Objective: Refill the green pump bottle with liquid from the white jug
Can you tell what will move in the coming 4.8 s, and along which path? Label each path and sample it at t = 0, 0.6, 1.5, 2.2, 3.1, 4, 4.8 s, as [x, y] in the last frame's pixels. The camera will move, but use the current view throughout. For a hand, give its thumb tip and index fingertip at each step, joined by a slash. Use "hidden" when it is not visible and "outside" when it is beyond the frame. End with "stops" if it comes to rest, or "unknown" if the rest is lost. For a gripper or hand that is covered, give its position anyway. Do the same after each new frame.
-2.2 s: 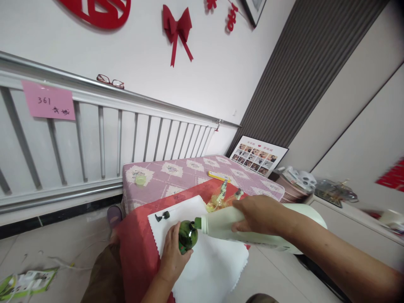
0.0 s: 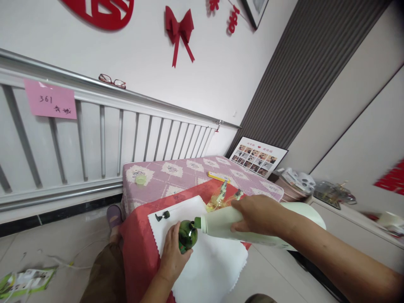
white detergent jug: [257, 226] [256, 226] [256, 226] [256, 225] [256, 224] [259, 238] [230, 227]
right hand: [235, 227]/[237, 216] [234, 226]/[237, 215] [235, 226]/[237, 216] [234, 225]/[237, 216] [233, 226]/[236, 215] [245, 218]/[249, 218] [237, 225]/[236, 222]

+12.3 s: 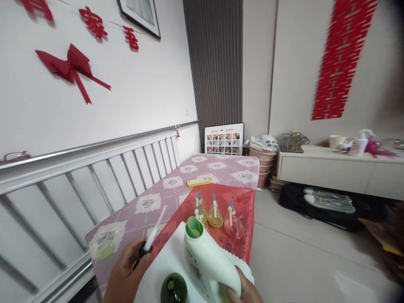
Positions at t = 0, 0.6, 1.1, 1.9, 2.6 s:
black pump head with tube: [145, 250] [129, 290] [140, 276] [160, 273] [174, 272]
left hand: [148, 252]/[146, 238] [127, 293]/[137, 275] [127, 277]/[143, 274] [180, 280]/[178, 282] outside

